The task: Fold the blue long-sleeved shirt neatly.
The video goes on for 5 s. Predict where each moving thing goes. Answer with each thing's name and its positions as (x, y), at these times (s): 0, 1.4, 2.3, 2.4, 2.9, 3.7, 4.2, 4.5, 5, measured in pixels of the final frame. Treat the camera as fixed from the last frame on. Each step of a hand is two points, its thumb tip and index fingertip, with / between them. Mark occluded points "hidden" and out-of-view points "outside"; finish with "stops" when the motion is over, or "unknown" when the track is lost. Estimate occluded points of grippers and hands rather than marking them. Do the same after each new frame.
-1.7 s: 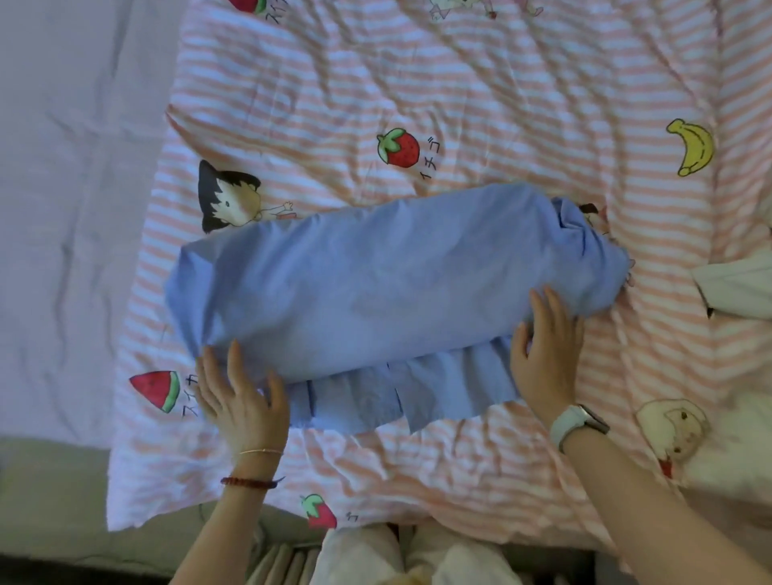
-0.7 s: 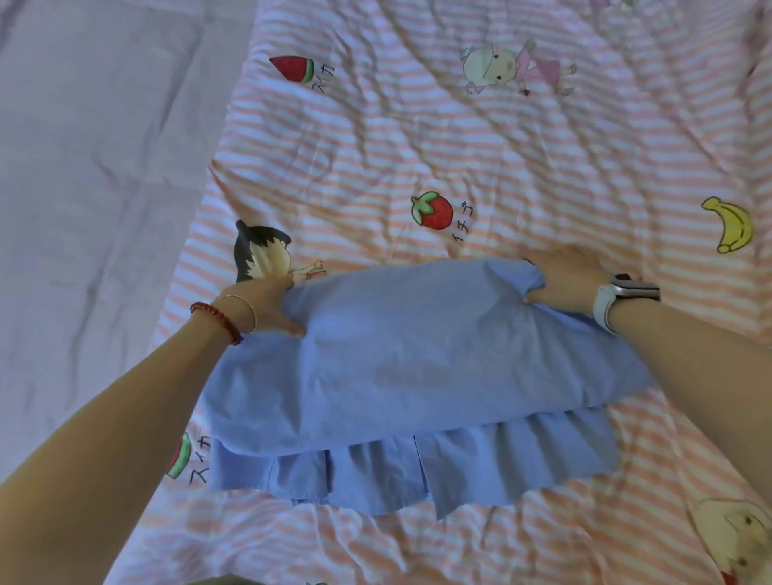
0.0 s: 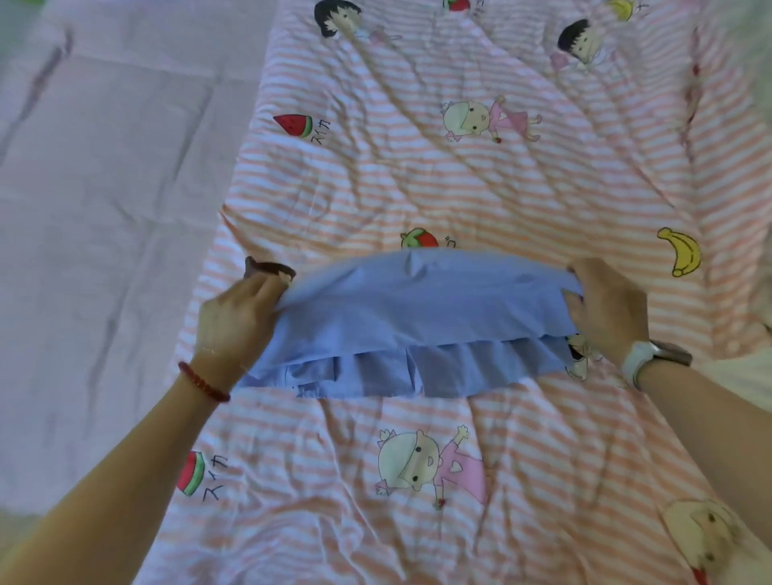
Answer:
blue long-sleeved shirt: (416, 316) (426, 384) (446, 390) (448, 393) (449, 395) (416, 379) (423, 387) stops
left hand: (270, 303)/(274, 293) (271, 350)/(263, 326) (459, 325)/(443, 325) (460, 325)/(441, 320) (469, 330)/(452, 314) (466, 333)/(449, 307) (502, 378)/(491, 348) (568, 397)/(564, 359) (501, 396)/(502, 372)
right hand: (578, 283)/(578, 280) (544, 327)/(550, 303) (617, 285)/(605, 293) (615, 286)/(603, 286) (549, 302)/(544, 303) (594, 317)/(600, 327) (630, 332)/(624, 340) (626, 344)/(646, 324) (566, 343)/(596, 322)

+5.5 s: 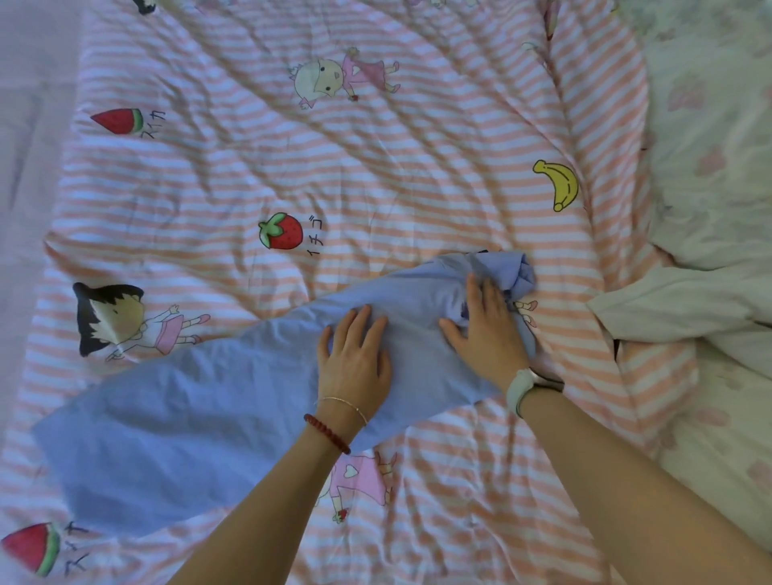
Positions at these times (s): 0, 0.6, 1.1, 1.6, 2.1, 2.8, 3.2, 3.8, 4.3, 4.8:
blue long-sleeved shirt: (296, 388) (274, 395) (244, 420) (169, 421) (145, 453) (178, 438) (131, 461) (114, 478) (72, 469) (154, 449)
left hand: (379, 343)/(380, 308) (339, 340)/(334, 311) (232, 382)/(244, 366) (63, 469)/(84, 459) (109, 442)/(75, 419) (185, 441)/(141, 404) (11, 468)/(60, 452) (35, 509)/(15, 490) (83, 440)/(58, 383) (87, 460)/(54, 455)
right hand: (440, 316)/(472, 272) (433, 309)/(444, 311) (322, 338)/(329, 315) (90, 465)/(111, 422) (164, 411)/(161, 429) (219, 375)/(213, 361) (85, 407)/(68, 372) (57, 437)/(81, 387) (58, 414)/(8, 392) (143, 409)/(135, 376)

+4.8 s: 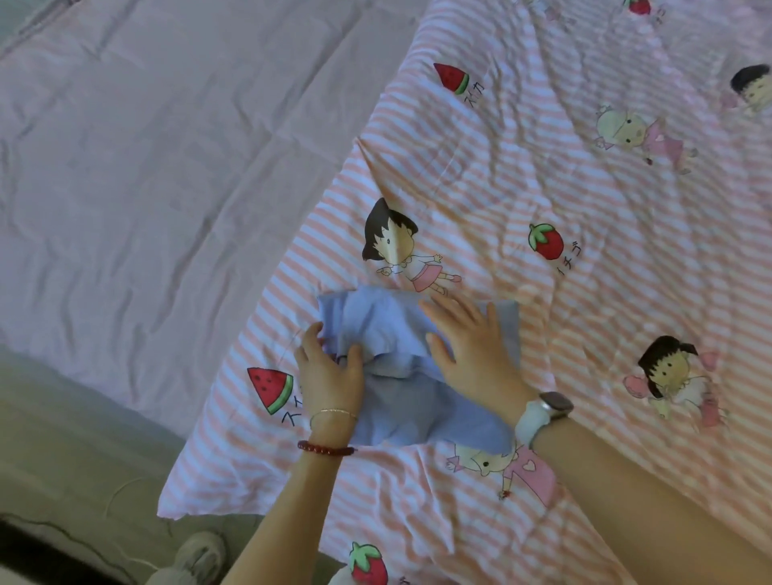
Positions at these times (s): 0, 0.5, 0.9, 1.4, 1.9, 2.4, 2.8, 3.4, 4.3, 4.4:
left hand: (353, 346)/(321, 326) (368, 357)/(379, 343) (354, 382)/(378, 377) (359, 315)/(349, 324) (330, 320)/(331, 335) (327, 311)/(332, 340) (327, 320)/(312, 305) (356, 370)/(326, 340) (393, 369)/(379, 330) (424, 360)/(420, 324)
right hand: (430, 334)/(425, 303) (475, 373)/(468, 351) (513, 390)/(496, 381) (418, 315)/(408, 291) (399, 297)/(405, 299) (406, 299)/(406, 307) (433, 328)/(415, 308) (521, 380)/(532, 355) (500, 378)/(492, 348) (457, 362)/(452, 329)

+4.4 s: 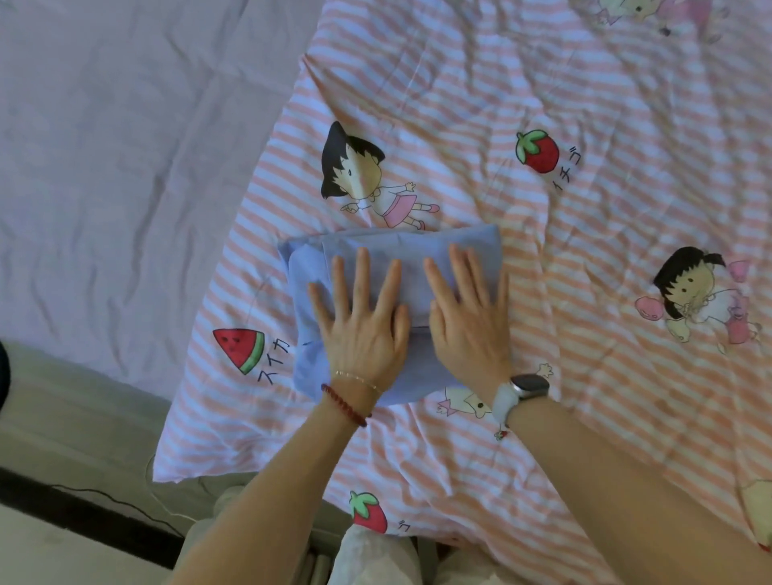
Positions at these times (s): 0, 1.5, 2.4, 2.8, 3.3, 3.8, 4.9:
blue long-sleeved shirt: (404, 314) (223, 500) outside outside outside outside outside
left hand: (398, 301)/(392, 262) (90, 514)/(46, 490) outside outside outside outside outside
right hand: (437, 300)/(430, 265) (269, 431)/(277, 370) outside outside outside outside outside

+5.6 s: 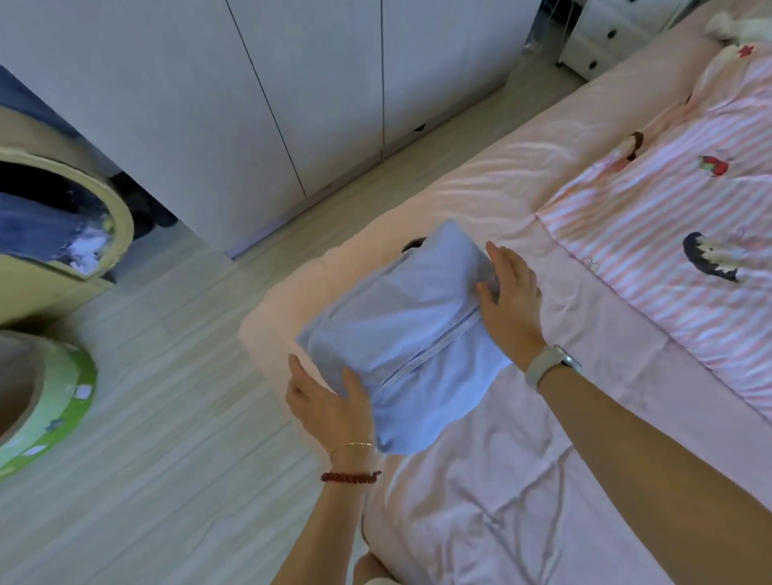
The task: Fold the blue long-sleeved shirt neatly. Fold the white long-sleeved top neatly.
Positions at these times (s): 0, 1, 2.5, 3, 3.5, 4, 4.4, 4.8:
blue long-sleeved shirt: (410, 338) (421, 324) stops
left hand: (343, 365)/(294, 354) (414, 311)/(395, 277) outside outside outside outside outside outside
right hand: (485, 285)/(488, 249) (458, 274)/(451, 246) unknown

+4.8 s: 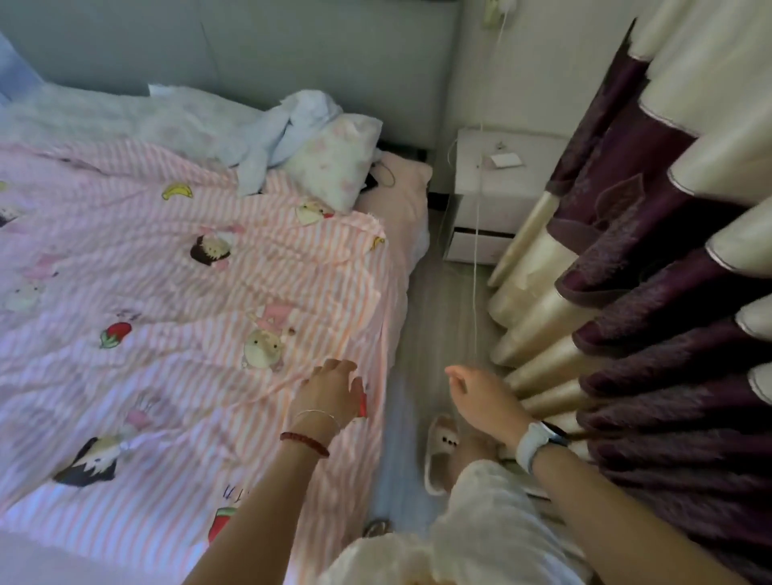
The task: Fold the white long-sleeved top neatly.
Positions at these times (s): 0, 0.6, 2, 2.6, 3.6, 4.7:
white long-sleeved top: (283, 130) (283, 130) (249, 86) (194, 269) (205, 300) (221, 297)
left hand: (357, 372)/(354, 360) (348, 212)/(340, 214) (202, 113)/(207, 116) (173, 396)/(165, 409) (238, 332)/(206, 363) (263, 319)/(253, 327)
right hand: (451, 373)/(443, 365) (409, 179)/(401, 184) (252, 87)/(243, 88) (220, 276)/(200, 285) (216, 308)/(179, 297) (284, 292)/(283, 307)

